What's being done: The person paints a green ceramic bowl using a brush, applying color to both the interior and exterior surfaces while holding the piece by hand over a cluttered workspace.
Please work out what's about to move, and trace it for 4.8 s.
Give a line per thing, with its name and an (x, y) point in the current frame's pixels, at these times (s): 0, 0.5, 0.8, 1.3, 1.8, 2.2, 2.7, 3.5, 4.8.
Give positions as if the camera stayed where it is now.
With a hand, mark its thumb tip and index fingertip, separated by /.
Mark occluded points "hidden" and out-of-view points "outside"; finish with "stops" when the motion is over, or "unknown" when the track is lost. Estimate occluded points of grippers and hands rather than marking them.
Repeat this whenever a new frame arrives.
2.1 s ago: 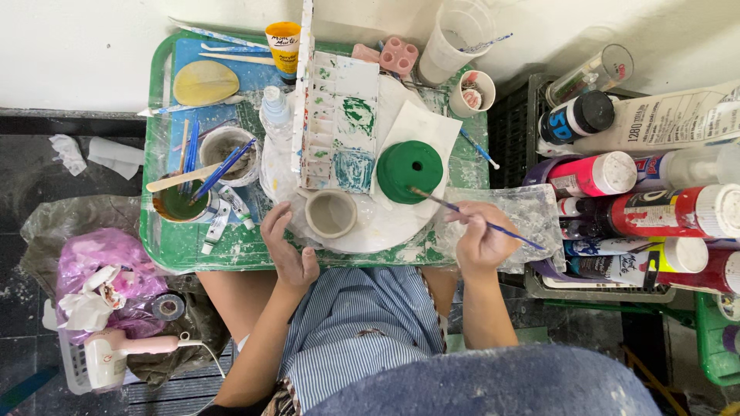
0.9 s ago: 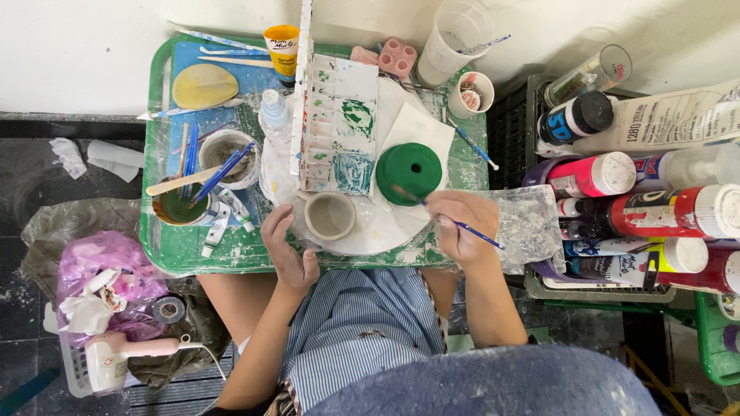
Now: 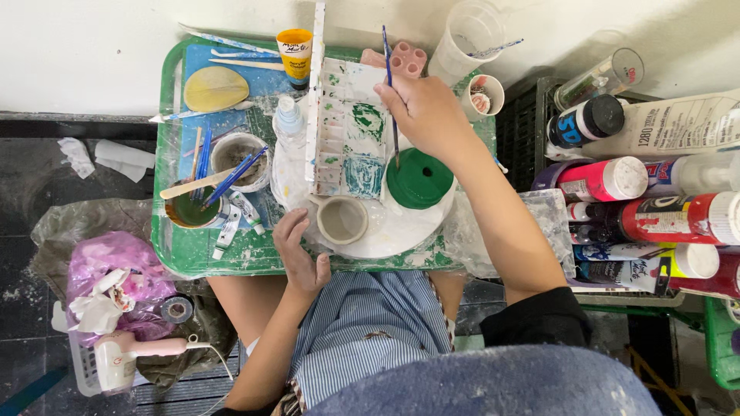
blue-handled paintbrush: (391, 97) (434, 138) (437, 251) (420, 253) (425, 258) (449, 270) (486, 267) (454, 276) (420, 277)
green ceramic bowl: (420, 178) (420, 178) (420, 178) (420, 178) (420, 178) (420, 178) (407, 197) (395, 199) (353, 209)
paint-stained folding palette: (347, 128) (347, 128) (347, 128) (347, 128) (347, 128) (347, 128) (355, 116) (362, 112) (411, 123)
small grey clay pot: (342, 220) (342, 220) (342, 220) (342, 220) (342, 220) (342, 220) (315, 198) (303, 180) (311, 120)
small spray bottle: (289, 118) (289, 118) (289, 118) (289, 118) (289, 118) (289, 118) (309, 77) (318, 59) (406, 48)
white paper towel: (423, 208) (423, 208) (423, 208) (423, 208) (423, 208) (423, 208) (440, 173) (433, 183) (394, 226)
left hand: (325, 250)/(306, 221) (325, 250)/(307, 221) (326, 251)/(307, 221) (327, 252)/(308, 221) (327, 251)/(307, 221) (320, 247)/(301, 218) (340, 263)/(338, 252) (375, 260)/(372, 235) (323, 235)/(300, 203)
right hand: (373, 85)/(385, 92) (422, 136)/(422, 142) (431, 251)/(429, 239) (412, 256)/(414, 245) (404, 264)/(415, 247) (438, 282)/(440, 265) (509, 278)/(472, 276) (452, 265)/(450, 262) (406, 262)/(405, 261)

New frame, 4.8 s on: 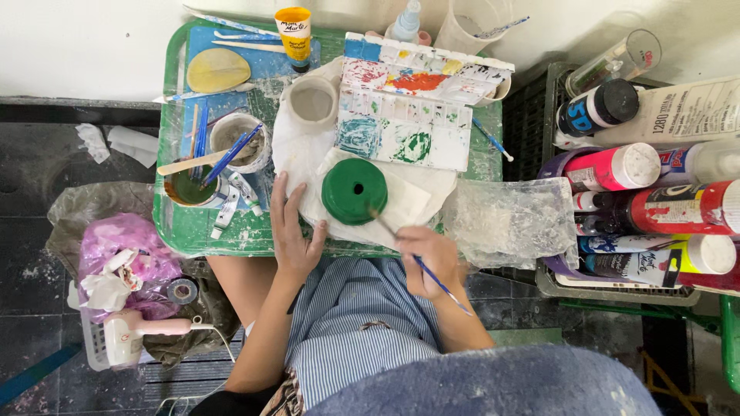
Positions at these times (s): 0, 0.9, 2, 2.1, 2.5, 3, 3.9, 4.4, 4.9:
blue-handled paintbrush: (419, 261) (409, 280) (453, 244) (445, 232) (444, 238) (430, 233) (420, 230) (417, 231) (436, 186)
right hand: (405, 246)/(404, 245) (393, 265)/(391, 262) (444, 232)/(431, 225) (435, 221)/(427, 217) (435, 228)/(422, 225) (421, 222)/(410, 218) (406, 216)/(401, 217) (398, 209)/(390, 210) (415, 176)/(403, 183)

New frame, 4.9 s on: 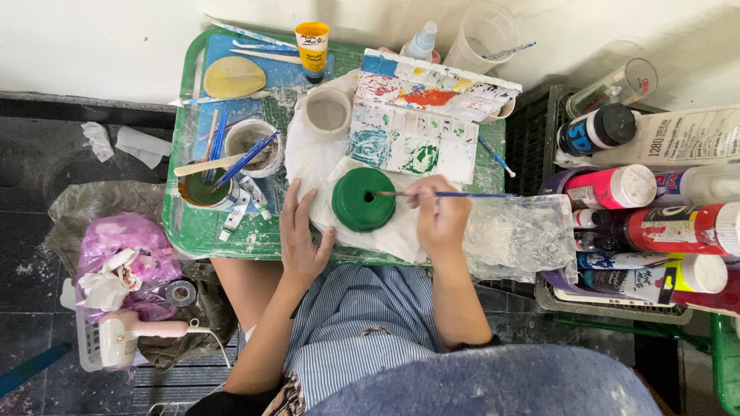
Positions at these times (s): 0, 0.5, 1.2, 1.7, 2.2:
blue-handled paintbrush: (444, 194) (434, 209) (472, 195) (481, 180) (457, 214)
green ceramic bowl: (363, 199) (363, 199) (385, 201) stops
paint-stained folding palette: (423, 114) (423, 114) (402, 104) stops
small grey clay pot: (327, 112) (327, 112) (314, 137) stops
small spray bottle: (422, 42) (422, 42) (381, 35) (375, 36) (375, 36)
white paper towel: (400, 224) (400, 224) (424, 213) stops
left hand: (333, 227)/(311, 192) (332, 228)/(311, 193) (312, 225)/(292, 200) (321, 224)/(301, 200) (321, 224)/(301, 201)
right hand: (424, 184)/(412, 190) (413, 197)/(406, 201) (450, 183)/(436, 192) (465, 167)/(447, 177) (443, 198)/(432, 204)

